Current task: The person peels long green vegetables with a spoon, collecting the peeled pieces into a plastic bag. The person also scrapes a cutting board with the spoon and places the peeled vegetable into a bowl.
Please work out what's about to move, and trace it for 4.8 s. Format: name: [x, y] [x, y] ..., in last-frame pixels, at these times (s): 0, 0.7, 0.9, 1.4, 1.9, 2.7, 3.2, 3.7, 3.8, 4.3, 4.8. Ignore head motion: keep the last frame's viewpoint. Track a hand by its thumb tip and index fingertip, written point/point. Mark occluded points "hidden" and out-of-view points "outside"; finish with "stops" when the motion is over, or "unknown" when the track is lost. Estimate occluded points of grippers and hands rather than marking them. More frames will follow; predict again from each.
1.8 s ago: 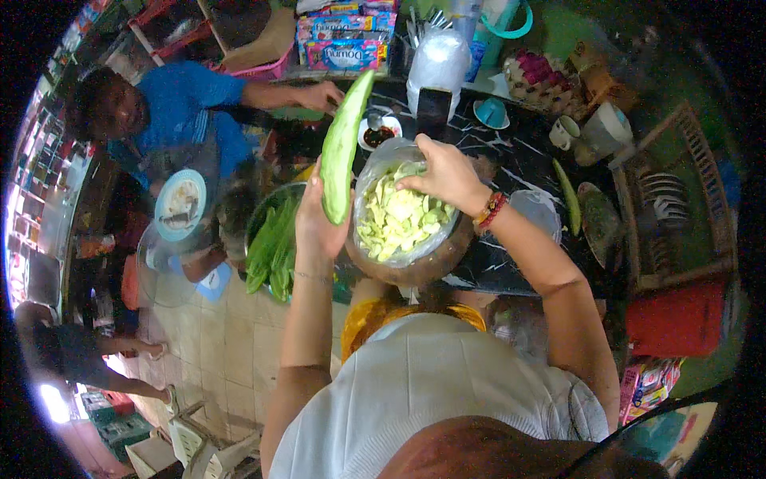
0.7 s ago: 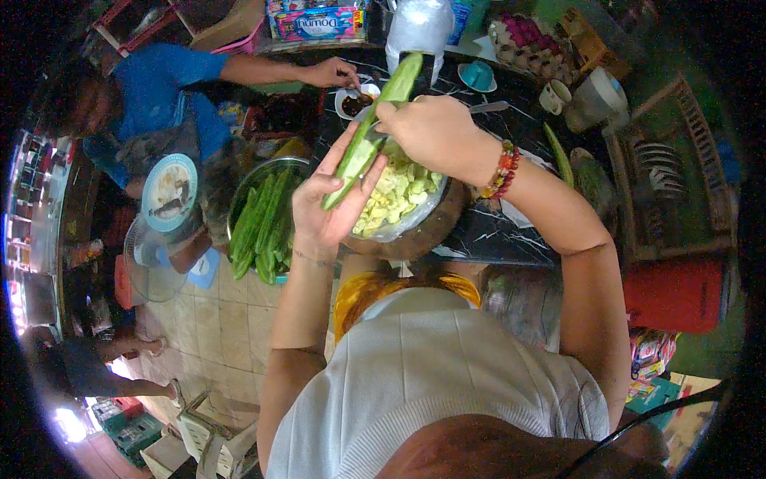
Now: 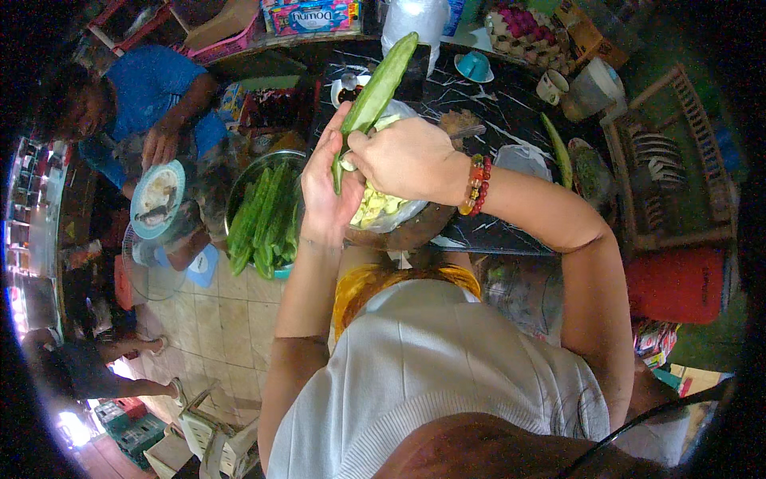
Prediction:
halved green bitter gourd: [372, 105] [349, 90] [361, 79] [355, 72] [317, 79] [230, 198] hidden hidden hidden hidden hidden
metal spoon: [349, 156] [347, 137] [351, 127] [360, 141] [368, 154] [405, 126] [456, 130] [505, 168] [529, 172] [483, 160] [462, 136]
left hand: [335, 132]/[351, 106] [331, 119]/[337, 91] [332, 122]/[343, 94] [330, 110]/[340, 93] [323, 111]/[311, 95] [230, 244]/[221, 224] [288, 230]/[291, 222] [275, 207]/[269, 186] [299, 198]/[288, 175] [325, 190]/[321, 192] [334, 182]/[330, 182]
right hand: [361, 160]/[376, 149] [357, 139]/[367, 131] [362, 129]/[372, 122] [355, 161]/[361, 148] [350, 168]/[374, 158] [387, 146]/[412, 126] [437, 136]/[446, 126] [496, 171]/[510, 166] [519, 172]/[532, 169] [469, 164]/[471, 161] [448, 139]/[453, 142]

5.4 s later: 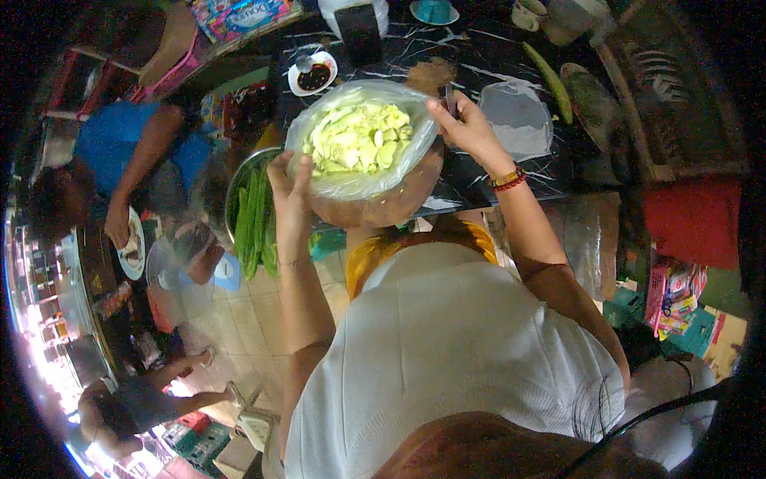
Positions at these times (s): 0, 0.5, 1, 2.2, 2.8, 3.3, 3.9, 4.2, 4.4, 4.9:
halved green bitter gourd: [552, 80] [552, 80] [546, 73] [280, 130] [241, 188] [256, 192] [251, 189] [250, 182] [251, 179] [258, 172]
metal spoon: [451, 103] [485, 88] [544, 94] [486, 82] [484, 100] [482, 115] stops
left hand: [298, 155]/[292, 151] [287, 170]/[287, 158] [288, 177]/[272, 161] [301, 186]/[278, 152] [269, 204]/[250, 184] [288, 201]/[275, 192] [279, 199]/[264, 192] [281, 198]/[270, 185] [288, 197]/[273, 186] [288, 194]/[271, 185]
right hand: [429, 104]/[437, 108] [471, 93]/[489, 91] [546, 103]/[550, 104] [470, 85]/[474, 92] [448, 60]/[433, 55] [400, 99]/[400, 90] [557, 138]/[568, 126] [554, 125]/[559, 105] [554, 124]/[551, 104] [538, 132]/[538, 112]

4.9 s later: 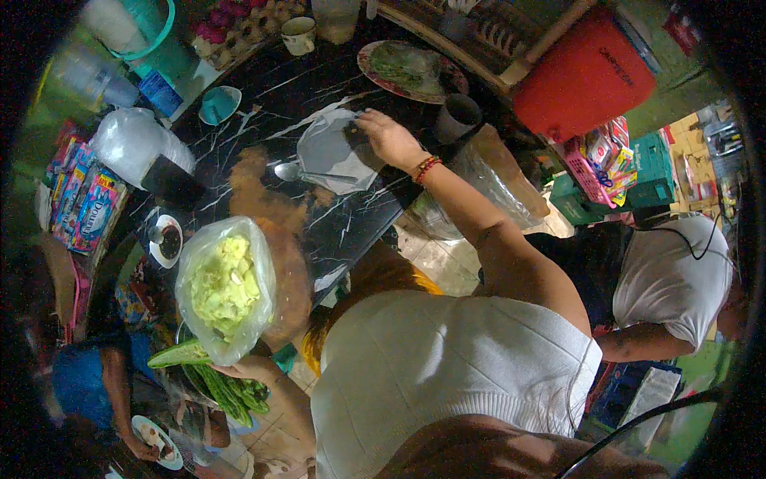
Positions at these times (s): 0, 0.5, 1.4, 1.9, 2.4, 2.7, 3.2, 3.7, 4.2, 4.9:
halved green bitter gourd: [188, 353] [188, 355] [189, 354] [190, 353] [189, 354] [196, 347] [197, 335] stops
left hand: [221, 352]/[206, 351] [223, 352]/[207, 351] [220, 351]/[207, 349] [224, 349]/[211, 344] [226, 350]/[211, 346] [237, 342]/[216, 347] [231, 331]/[210, 338] stops
right hand: [371, 139]/[359, 122] [385, 145]/[390, 126] [394, 123]/[394, 116] [407, 138]/[400, 122] [399, 153]/[389, 137] [401, 152]/[394, 134] [401, 140]/[395, 130] [401, 145]/[394, 129] [406, 136]/[396, 128] [401, 141]/[397, 131]

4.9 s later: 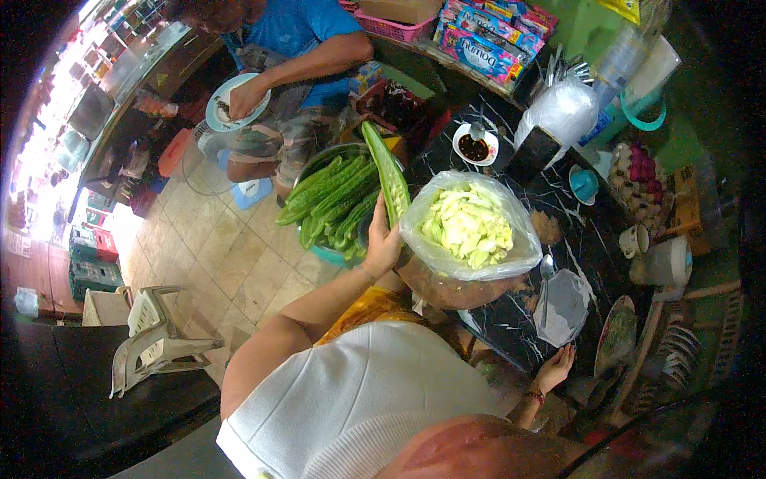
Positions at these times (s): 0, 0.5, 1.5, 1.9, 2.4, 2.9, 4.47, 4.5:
halved green bitter gourd: [389, 177] [388, 175] [378, 173] [379, 170] [378, 172] [370, 168] [366, 160] [367, 160]
left hand: [405, 216]/[385, 188] [406, 216]/[386, 188] [394, 219]/[377, 191] [396, 221]/[381, 188] [398, 223]/[377, 192] [394, 229]/[372, 193] [380, 203]/[365, 177] [380, 204]/[365, 177]
right hand: [562, 349]/[569, 343] [558, 350]/[567, 343] [567, 349]/[565, 351] [578, 296]/[581, 290] [509, 241]/[512, 235] [554, 293]/[564, 282] [557, 362]/[563, 358] [558, 364]/[563, 360]

